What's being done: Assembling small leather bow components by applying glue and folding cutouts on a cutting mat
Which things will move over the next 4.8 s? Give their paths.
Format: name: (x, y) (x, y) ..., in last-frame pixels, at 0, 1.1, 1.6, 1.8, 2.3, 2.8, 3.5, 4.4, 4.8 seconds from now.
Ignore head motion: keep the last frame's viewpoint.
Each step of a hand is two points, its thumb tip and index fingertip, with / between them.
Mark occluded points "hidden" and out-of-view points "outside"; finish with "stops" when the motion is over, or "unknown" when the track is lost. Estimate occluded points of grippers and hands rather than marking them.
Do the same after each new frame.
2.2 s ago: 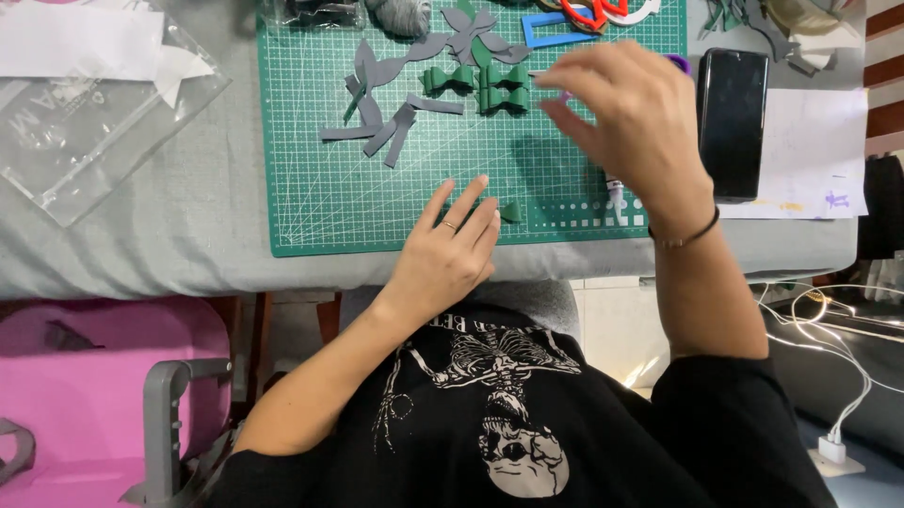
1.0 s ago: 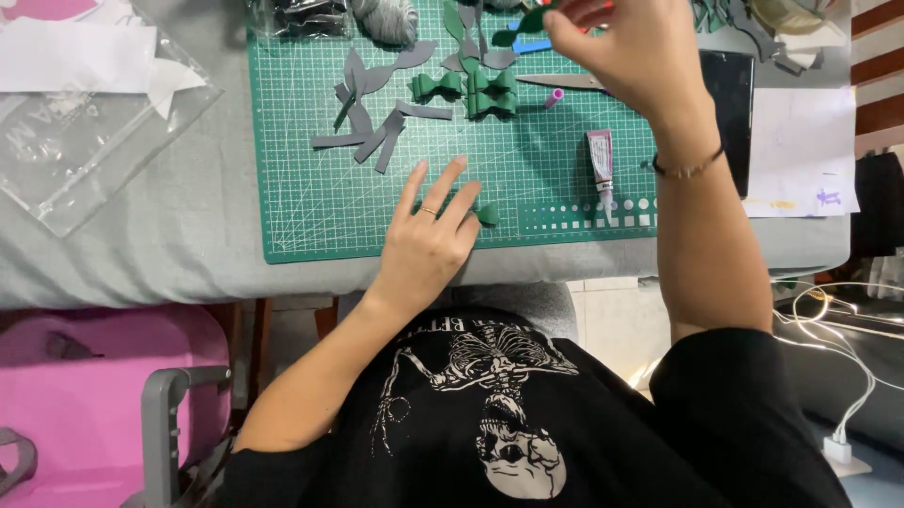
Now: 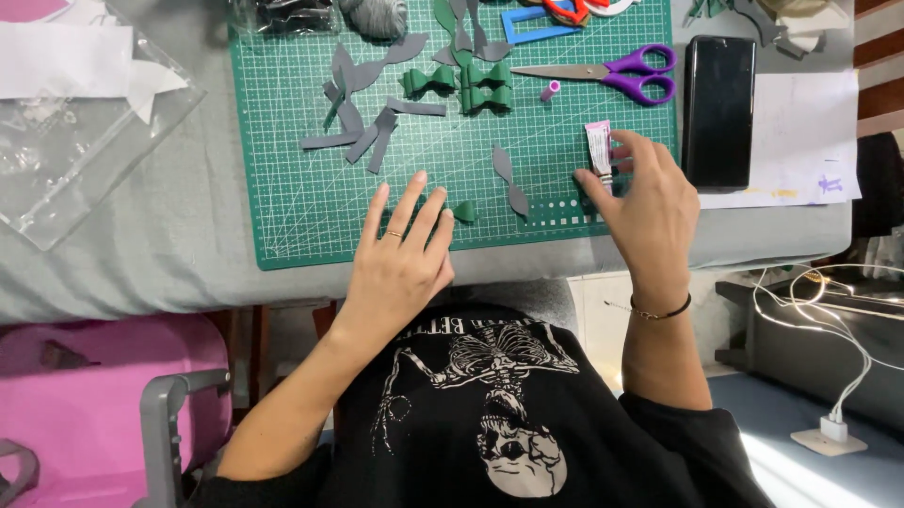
green and grey leather bow cutout: (510, 182) (510, 181) (510, 181) (511, 181) (510, 182) (509, 182) (507, 177) (510, 204) (510, 206)
pink and white glue tube: (600, 154) (581, 167) (567, 170) (567, 170) (567, 172) (568, 173) (615, 136) stops
left hand: (444, 245)/(448, 216) (500, 258)/(521, 210) (497, 257)/(522, 213) (496, 257)/(522, 213) (496, 257)/(521, 213) (497, 257)/(522, 214) (516, 198)/(513, 211) (517, 228)/(512, 218) (509, 243)/(507, 221)
right hand: (587, 170)/(617, 141) (569, 173)/(576, 168) (553, 178)/(565, 176) (554, 177)/(565, 177) (553, 177)/(564, 177) (554, 177)/(567, 178) (612, 136)/(625, 109) (532, 212)/(534, 209) (525, 207)/(534, 209)

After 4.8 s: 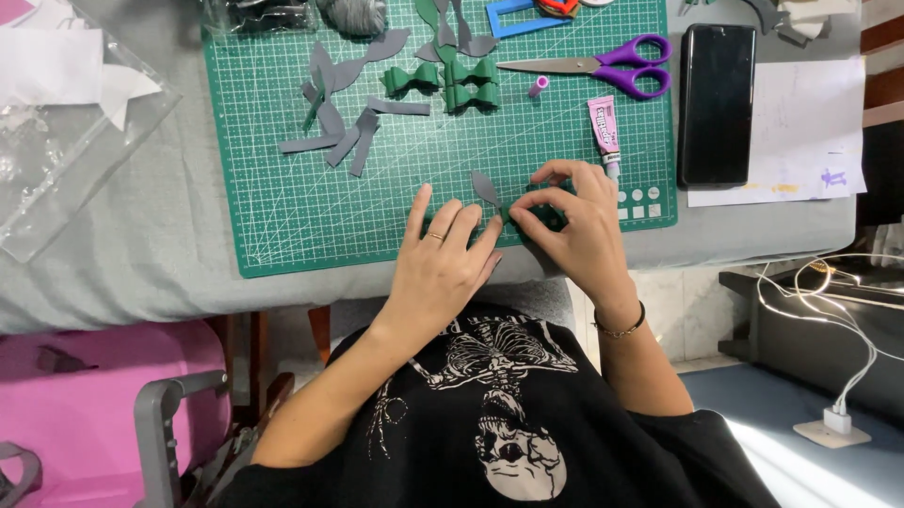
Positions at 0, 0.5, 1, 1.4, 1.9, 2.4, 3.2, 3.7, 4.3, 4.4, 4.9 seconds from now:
left hand: (497, 244)/(494, 222) (503, 252)/(502, 225) (504, 250)/(504, 221) (508, 254)/(507, 218) (511, 264)/(510, 225) (504, 263)/(506, 222) (497, 267)/(507, 227) (496, 263)/(506, 230) (506, 264)/(507, 228) stops

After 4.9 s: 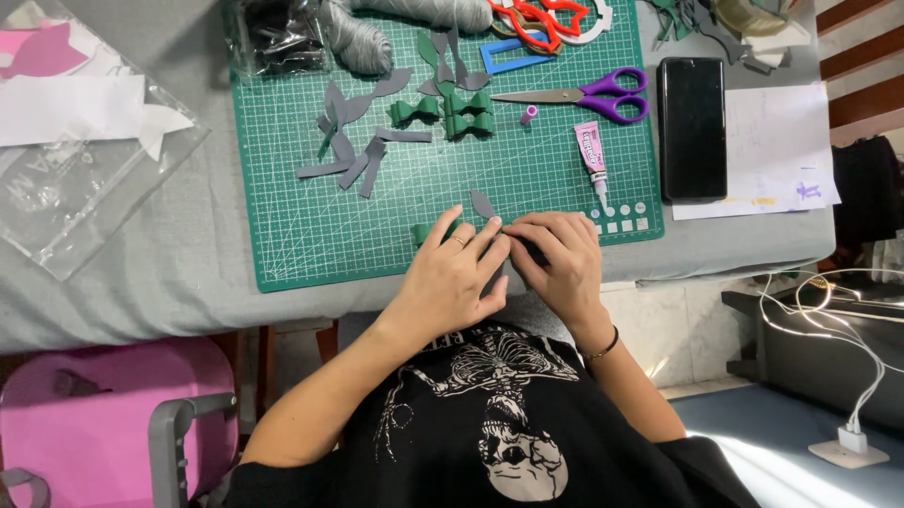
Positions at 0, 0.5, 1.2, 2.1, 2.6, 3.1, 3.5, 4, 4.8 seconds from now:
green and grey leather bow cutout: (493, 219) (492, 218) (492, 219) (491, 220) (497, 217) (499, 201) (499, 194) stops
pink and white glue tube: (592, 155) (592, 155) (592, 155) (592, 155) (592, 155) (592, 155) (590, 153) (607, 149) (553, 188)
left hand: (507, 275)/(503, 240) (506, 277)/(505, 236) (506, 277)/(507, 233) (522, 279)/(503, 196) (465, 206)/(477, 190) (478, 243)/(493, 226) (468, 244)/(484, 223) (467, 241)/(492, 212) (473, 236)/(503, 217)
right hand: (507, 234)/(506, 231) (506, 234)/(507, 230) (505, 235)/(505, 229) (499, 236)/(504, 228) (510, 232)/(512, 218) (522, 186)/(505, 162) (578, 167)/(609, 134) (604, 156)/(604, 155) (540, 194)/(541, 188)

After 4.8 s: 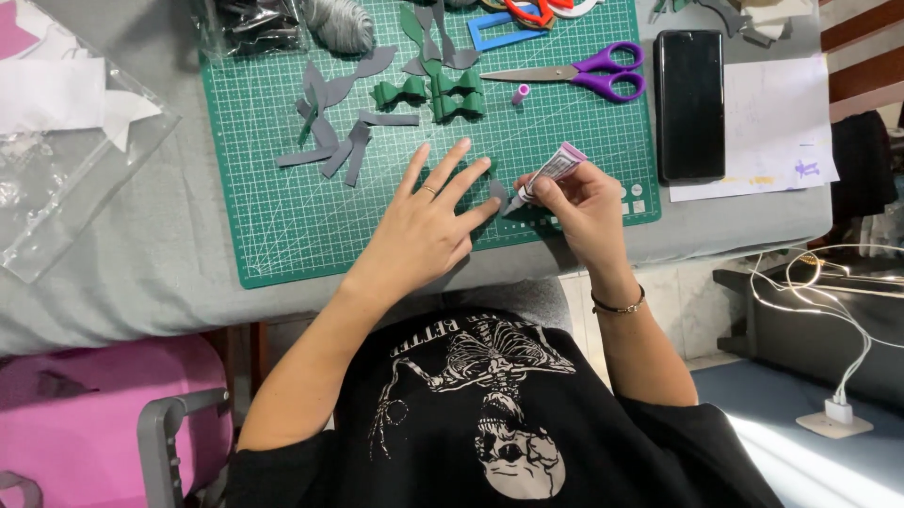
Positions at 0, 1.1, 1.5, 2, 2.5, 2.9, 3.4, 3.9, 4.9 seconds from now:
green and grey leather bow cutout: (497, 183) (495, 181) (495, 181) (495, 181) (494, 180) (491, 171) (497, 177) (498, 180) (515, 215)
pink and white glue tube: (548, 174) (546, 172) (547, 172) (546, 172) (555, 166) (587, 149) stops
left hand: (466, 225)/(497, 205) (460, 224)/(496, 206) (463, 224)/(495, 207) (463, 224)/(495, 207) (476, 218)/(495, 203) (495, 195)/(483, 198) (496, 185)/(482, 199) (498, 194)/(486, 201) (496, 244)/(505, 226)
right hand: (534, 180)/(535, 173) (529, 176)/(532, 175) (530, 174)/(535, 172) (529, 176)/(533, 174) (540, 168)/(542, 167) (587, 142)/(594, 126) (516, 190)/(511, 186) (517, 196)/(514, 190) (524, 227)/(529, 221)

